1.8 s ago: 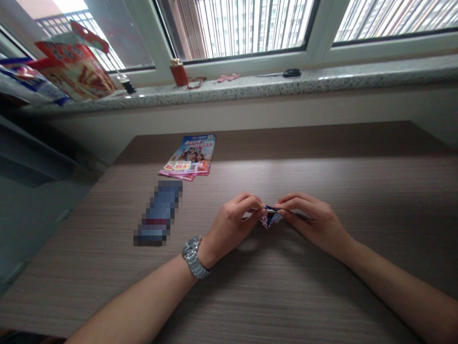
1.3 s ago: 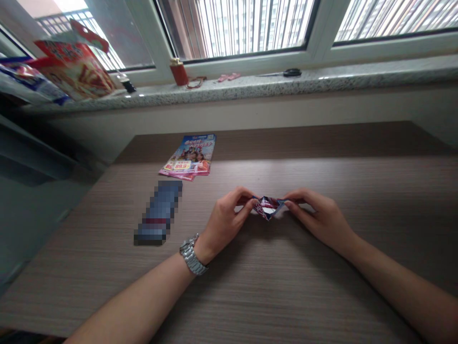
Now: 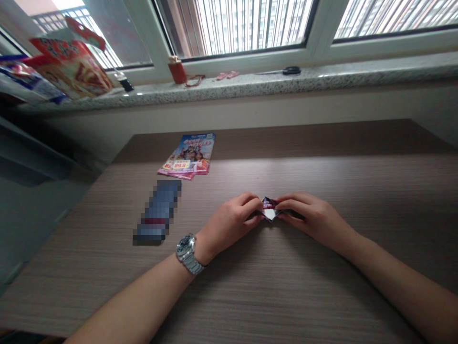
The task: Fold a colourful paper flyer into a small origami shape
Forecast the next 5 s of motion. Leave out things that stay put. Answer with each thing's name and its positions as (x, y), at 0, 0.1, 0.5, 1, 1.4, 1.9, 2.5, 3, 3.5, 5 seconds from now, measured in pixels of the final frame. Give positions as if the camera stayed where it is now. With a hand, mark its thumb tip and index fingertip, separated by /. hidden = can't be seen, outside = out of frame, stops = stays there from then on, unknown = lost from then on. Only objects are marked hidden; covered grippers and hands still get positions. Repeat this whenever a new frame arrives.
right hand: (282, 216)/(274, 212) (281, 216)/(274, 213) (281, 216)/(277, 213) (285, 213)/(283, 212) (283, 216)/(280, 215) (282, 219)/(277, 216) (279, 219)/(275, 218) (277, 216)/(278, 213) (277, 214)/(273, 212) (274, 216)/(265, 209)

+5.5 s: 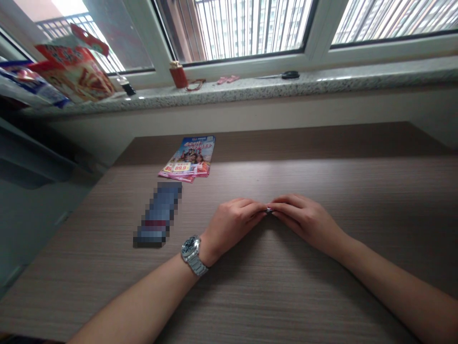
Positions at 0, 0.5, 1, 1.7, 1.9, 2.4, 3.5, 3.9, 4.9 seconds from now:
folded colourful paper flyer: (269, 211) (269, 216) (270, 218) (271, 218) stops
left hand: (264, 216)/(267, 211) (265, 217)/(268, 218) (267, 220)/(268, 220) (264, 217)/(266, 219) (265, 218)/(267, 220) (267, 221)/(268, 222) (268, 221)/(266, 220) (270, 223)/(268, 221) (270, 224)/(271, 219)
right hand: (278, 215)/(268, 209) (277, 218)/(271, 216) (278, 220)/(272, 221) (279, 220)/(271, 219) (280, 219)/(271, 219) (283, 222)/(272, 222) stops

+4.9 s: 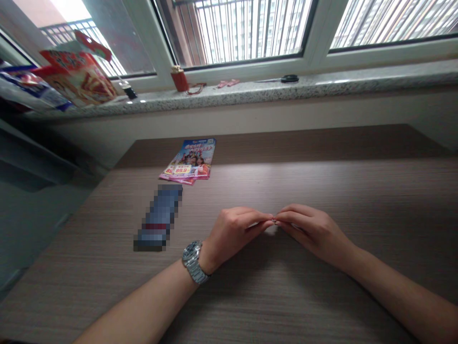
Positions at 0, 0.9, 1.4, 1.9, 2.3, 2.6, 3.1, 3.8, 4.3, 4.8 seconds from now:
folded colourful paper flyer: (275, 222) (272, 219) (271, 217) (272, 215) (272, 211) (272, 212) (272, 213) (272, 218) stops
left hand: (270, 227)/(271, 222) (264, 223)/(267, 219) (262, 218)/(264, 219) (262, 217)/(265, 217) (258, 213)/(262, 214) (258, 214)/(263, 214) (259, 214)/(262, 215) (264, 219)/(267, 219) stops
right hand: (282, 225)/(275, 226) (284, 223)/(275, 222) (285, 221)/(275, 219) (286, 220)/(273, 212) (289, 217)/(278, 212) (290, 216)/(280, 214) (289, 217)/(279, 209) (287, 224)/(280, 220) stops

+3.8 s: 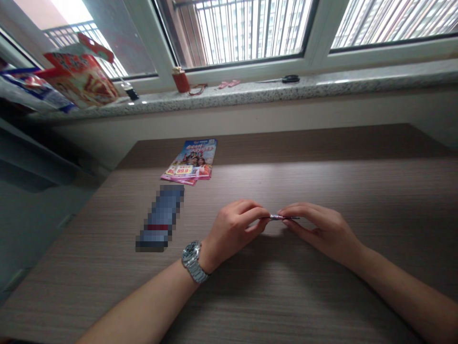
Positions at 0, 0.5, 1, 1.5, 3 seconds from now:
folded colourful paper flyer: (275, 218) (275, 218) (275, 218) (275, 218) (265, 202)
left hand: (266, 219)/(269, 219) (266, 220)/(269, 219) (266, 219)/(269, 220) (268, 221)/(269, 220) (262, 212)/(262, 200)

